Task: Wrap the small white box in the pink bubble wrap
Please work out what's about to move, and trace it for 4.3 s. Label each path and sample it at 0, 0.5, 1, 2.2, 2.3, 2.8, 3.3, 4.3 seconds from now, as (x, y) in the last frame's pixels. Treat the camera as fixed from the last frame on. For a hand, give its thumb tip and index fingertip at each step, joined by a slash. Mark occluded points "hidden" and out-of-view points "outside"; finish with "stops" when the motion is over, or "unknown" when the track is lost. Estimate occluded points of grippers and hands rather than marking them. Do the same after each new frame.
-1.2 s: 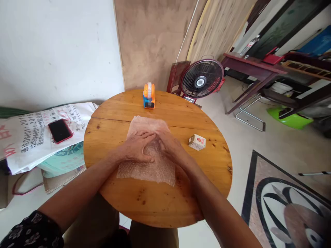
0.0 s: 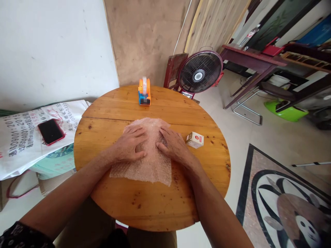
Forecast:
left hand: (144, 153)/(148, 139) (146, 162)/(150, 138) (147, 161)/(151, 137) (146, 148)/(141, 129) (150, 153)/(148, 132) (155, 167)/(153, 136) stops
right hand: (159, 143)/(159, 131) (163, 137)/(159, 131) (150, 138)/(151, 128) (152, 137)/(156, 125) (153, 137)/(156, 125) (154, 136)/(156, 125) (162, 134)/(165, 126) (164, 141)/(163, 138)

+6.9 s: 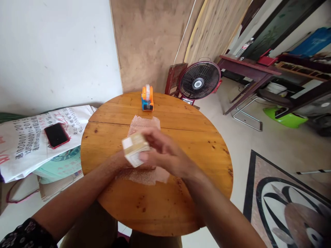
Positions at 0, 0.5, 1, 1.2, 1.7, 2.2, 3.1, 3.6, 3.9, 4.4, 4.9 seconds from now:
small white box: (136, 149) (157, 134) (134, 140) (154, 135) (153, 146) stops
pink bubble wrap: hidden (143, 150) (144, 150) (148, 151) (147, 153) (147, 153) (147, 154) (147, 153) (146, 154) (148, 140) (151, 138)
right hand: (140, 158)/(138, 141) (156, 136)/(159, 130) (131, 136)/(136, 137) (150, 132)/(152, 133) (150, 152)/(149, 142) (154, 154)/(149, 141) (153, 154)/(148, 139) (151, 153)/(150, 144) (151, 153)/(150, 143) (163, 139)/(153, 135) (158, 143)/(160, 145)

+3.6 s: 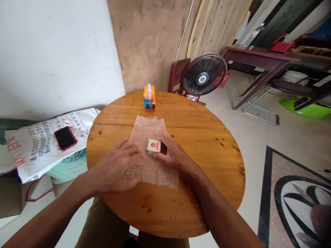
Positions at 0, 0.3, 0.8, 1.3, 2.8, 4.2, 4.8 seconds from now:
pink bubble wrap: (151, 153) (150, 153) (152, 139) (154, 138) (153, 135) (147, 135) (154, 134)
left hand: (137, 173)/(142, 162) (138, 176)/(140, 175) (143, 147)/(144, 150) (151, 143)/(149, 143) (152, 140)/(151, 136) (140, 139)/(137, 141) (149, 146)/(152, 146)
right hand: (155, 153)/(153, 143) (155, 153)/(153, 143) (165, 138)/(156, 135) (162, 142)/(164, 144) (157, 144)/(152, 142) (155, 147)/(148, 143) (156, 144)/(150, 137)

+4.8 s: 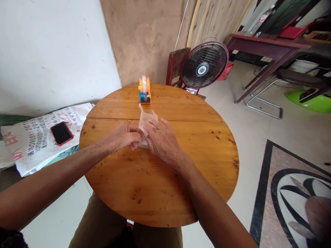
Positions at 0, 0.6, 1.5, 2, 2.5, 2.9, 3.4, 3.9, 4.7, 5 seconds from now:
pink bubble wrap: (147, 127) (153, 130) (153, 131) (151, 129) (151, 128) (148, 127) (145, 126) (146, 126) (150, 130) (150, 129)
left hand: (140, 139)/(144, 139) (144, 138)/(146, 138) (146, 139)/(147, 140) (146, 137)/(147, 139) (146, 138)/(148, 141) (146, 139)/(147, 142) (148, 137)/(146, 135) (149, 137)/(145, 135) (145, 140)/(147, 132) (145, 140)/(148, 130)
right hand: (149, 137)/(143, 130) (157, 131)/(155, 129) (161, 137)/(163, 140) (159, 137)/(162, 141) (151, 130)/(157, 136) (147, 128)/(153, 132) (151, 136)/(147, 132) (154, 140)/(147, 128) (156, 113)/(151, 106) (160, 110)/(159, 111)

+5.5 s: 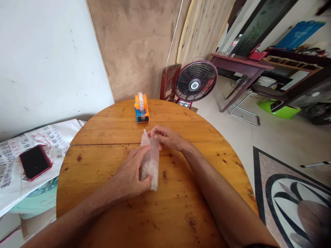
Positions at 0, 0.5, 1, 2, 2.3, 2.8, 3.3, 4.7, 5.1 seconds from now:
pink bubble wrap: (151, 160) (150, 162) (151, 161) (151, 160) (151, 160) (150, 159) (149, 155) (144, 177) (143, 179)
left hand: (147, 175)/(151, 150) (148, 174)/(149, 146) (149, 175)/(155, 159) (149, 175)/(154, 161) (149, 174)/(154, 162) (149, 174)/(151, 169) (147, 174)/(152, 168) (147, 172)/(144, 171) (143, 176)/(147, 171)
right hand: (154, 139)/(153, 137) (153, 136)/(151, 135) (147, 139)/(145, 131) (150, 142)/(155, 141) (149, 140)/(154, 140) (149, 139)/(149, 139) (147, 136)/(152, 135) (147, 178)/(150, 184) (146, 182)/(147, 185)

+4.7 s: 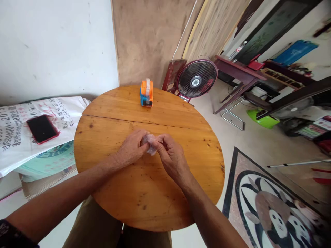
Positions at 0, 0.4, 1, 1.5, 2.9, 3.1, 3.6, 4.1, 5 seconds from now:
pink bubble wrap: (150, 143) (149, 144) (148, 149) (154, 145) (156, 140) (156, 140) (155, 138) (156, 143) (158, 146)
left hand: (151, 141)/(149, 141) (148, 143)/(151, 141) (143, 152)/(150, 138) (150, 149)/(154, 143) (159, 144)/(162, 137) (159, 143)/(162, 136) (158, 141)/(162, 133) (160, 147)/(161, 139) (161, 151)/(161, 143)
right hand: (154, 141)/(155, 147) (152, 144)/(152, 147) (149, 158)/(143, 154) (159, 142)/(157, 141) (157, 138)/(160, 125) (159, 137)/(161, 125) (160, 137)/(165, 123) (160, 138)/(165, 122) (167, 132)/(164, 134)

